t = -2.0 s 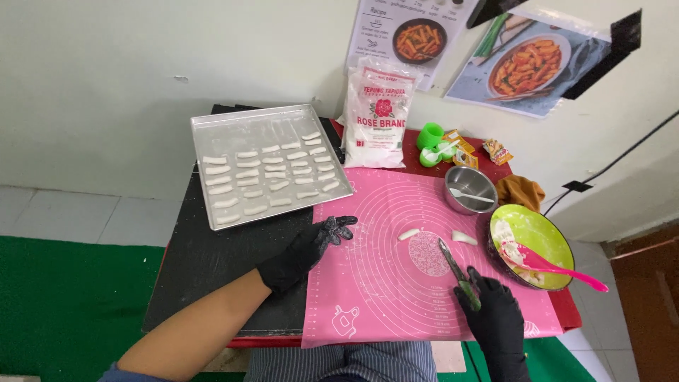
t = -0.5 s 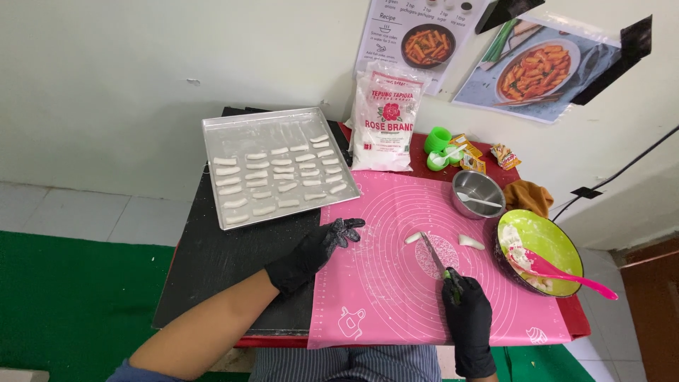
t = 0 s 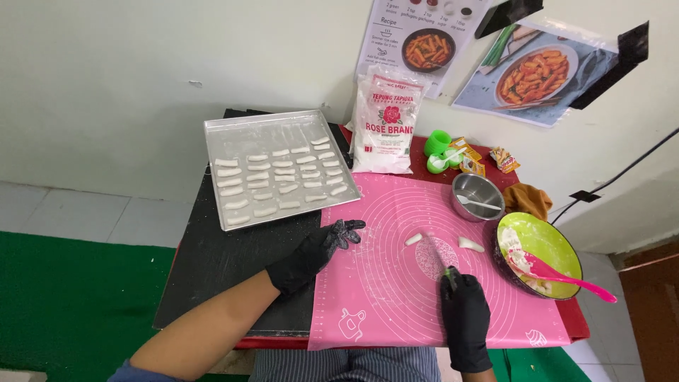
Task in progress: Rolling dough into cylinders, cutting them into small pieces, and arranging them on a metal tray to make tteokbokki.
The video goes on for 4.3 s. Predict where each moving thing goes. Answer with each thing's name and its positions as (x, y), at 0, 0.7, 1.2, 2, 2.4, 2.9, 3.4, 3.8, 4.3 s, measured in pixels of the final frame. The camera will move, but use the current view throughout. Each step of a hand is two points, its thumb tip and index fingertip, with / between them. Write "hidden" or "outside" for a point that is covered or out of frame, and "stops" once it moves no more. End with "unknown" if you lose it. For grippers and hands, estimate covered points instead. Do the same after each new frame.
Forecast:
knife with green handle: (441, 266) (441, 263) (432, 277) stops
short white dough piece: (414, 239) (414, 239) (415, 244) (418, 253) (422, 241) (377, 175) (309, 134) (298, 141) (297, 143)
left hand: (340, 223)/(362, 225) (340, 223)/(363, 227) (339, 219)/(362, 221) (342, 221)/(362, 223) (341, 220)/(363, 222) (352, 235)/(357, 237) (353, 246)/(361, 244) (355, 251)/(361, 238) (353, 247)/(360, 236)
right hand: (448, 279)/(453, 268) (443, 271)/(443, 253) (422, 254)/(404, 239) (415, 261)/(410, 244) (421, 248)/(421, 234) (369, 184)/(368, 172) (316, 132)/(305, 126) (303, 136)/(294, 136) (306, 139)/(293, 137)

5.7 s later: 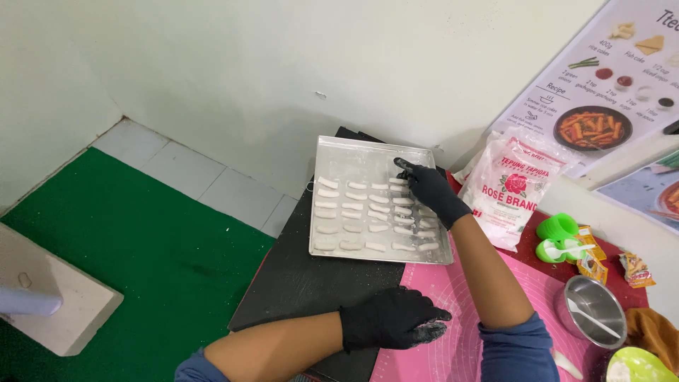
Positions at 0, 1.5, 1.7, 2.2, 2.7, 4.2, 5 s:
larger white dough piece: (568, 366) (560, 357) (556, 356) (562, 349) (576, 349) (478, 329) (502, 332)
right hand: (415, 180)/(397, 160) (559, 370)/(563, 349) (555, 368)/(561, 344) (561, 351)/(565, 339) (572, 347)/(578, 336) (471, 333)/(475, 311) (520, 352)/(512, 325)

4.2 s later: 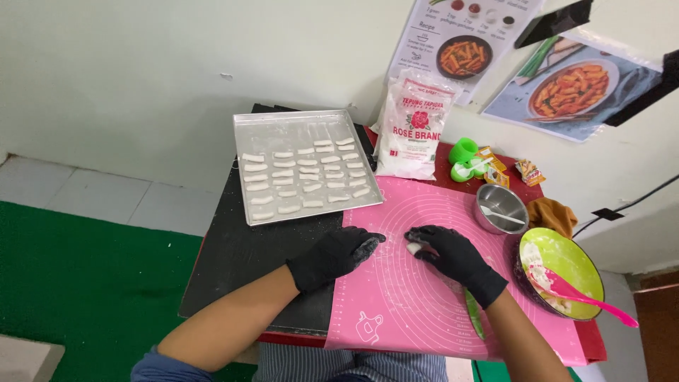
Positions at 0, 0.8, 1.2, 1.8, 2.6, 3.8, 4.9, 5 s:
larger white dough piece: (415, 248) (431, 243) (429, 242) (427, 239) (424, 235) hidden hidden hidden
right hand: (410, 254)/(410, 236) (450, 255)/(439, 235) (431, 216)/(436, 186) (420, 251)/(422, 217) (429, 189)/(437, 165) (399, 196)/(411, 168) (393, 194)/(404, 167) (397, 211)/(408, 183)

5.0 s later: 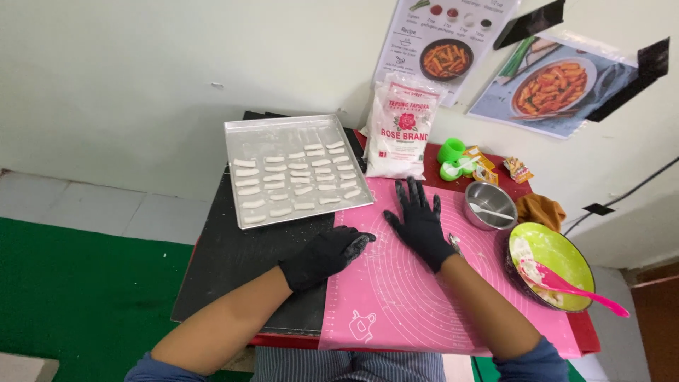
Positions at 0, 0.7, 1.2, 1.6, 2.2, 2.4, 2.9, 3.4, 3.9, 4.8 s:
knife with green handle: (456, 246) (456, 246) (456, 246) (456, 246) (470, 261) (473, 255) (471, 263) stops
larger white dough piece: hidden hidden hidden (430, 263) (430, 263) (430, 263) (422, 265) (431, 291) (421, 254) (418, 250)
right hand: (386, 211)/(396, 183) (391, 226)/(400, 194) (383, 211)/(395, 180) (447, 260)/(465, 231) (467, 270)/(473, 248) (470, 267)/(477, 246) (407, 229)/(412, 201) (406, 280)/(421, 241) (386, 213)/(401, 184) (401, 264)/(416, 228)

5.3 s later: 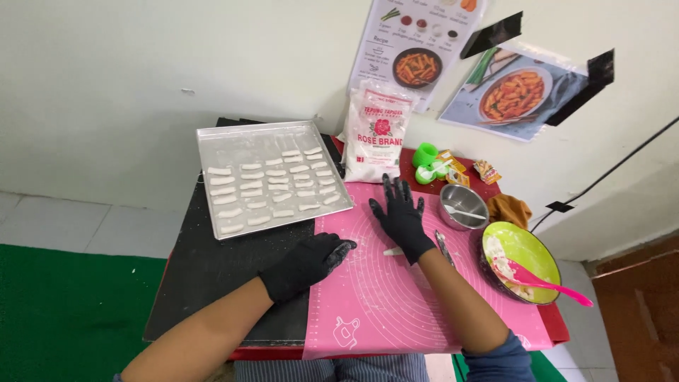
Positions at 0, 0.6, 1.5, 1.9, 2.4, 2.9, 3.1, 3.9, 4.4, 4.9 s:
knife with green handle: (448, 258) (448, 258) (448, 258) (448, 258) (448, 258) (448, 258) (448, 258) (448, 258) (465, 274) (508, 287)
larger white dough piece: (396, 251) (396, 250) (397, 247) (402, 255) (408, 265) (389, 259) (389, 251) (410, 266) stops
right hand: (371, 203)/(385, 177) (377, 248)/(387, 221) (382, 204)/(392, 183) (376, 251)/(388, 219) (439, 261)/(453, 229) (368, 231)/(375, 203) (363, 216)/(370, 190) (456, 282)/(485, 250) (450, 281)/(456, 263) (488, 295)/(499, 280)

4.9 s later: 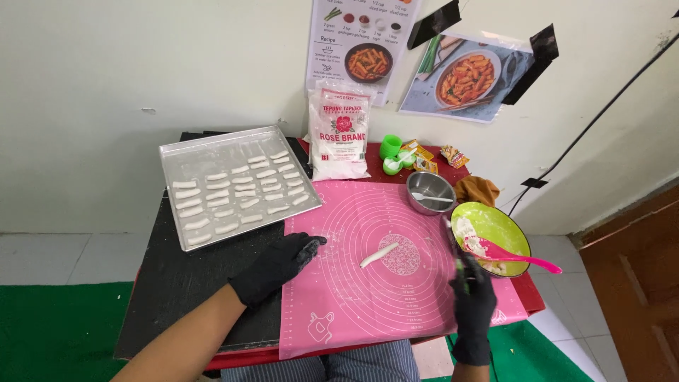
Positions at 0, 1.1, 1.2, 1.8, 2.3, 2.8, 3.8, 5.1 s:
knife with green handle: (458, 260) (490, 297) (491, 298) (501, 284) (490, 288) (492, 291) (496, 312) (402, 273)
right hand: (459, 273)/(468, 258) (500, 323)/(492, 304) (503, 326)/(492, 310) (495, 309)/(507, 296) (482, 313)/(496, 303) (481, 317)/(495, 288) (482, 341)/(499, 312) (410, 288)/(417, 273)

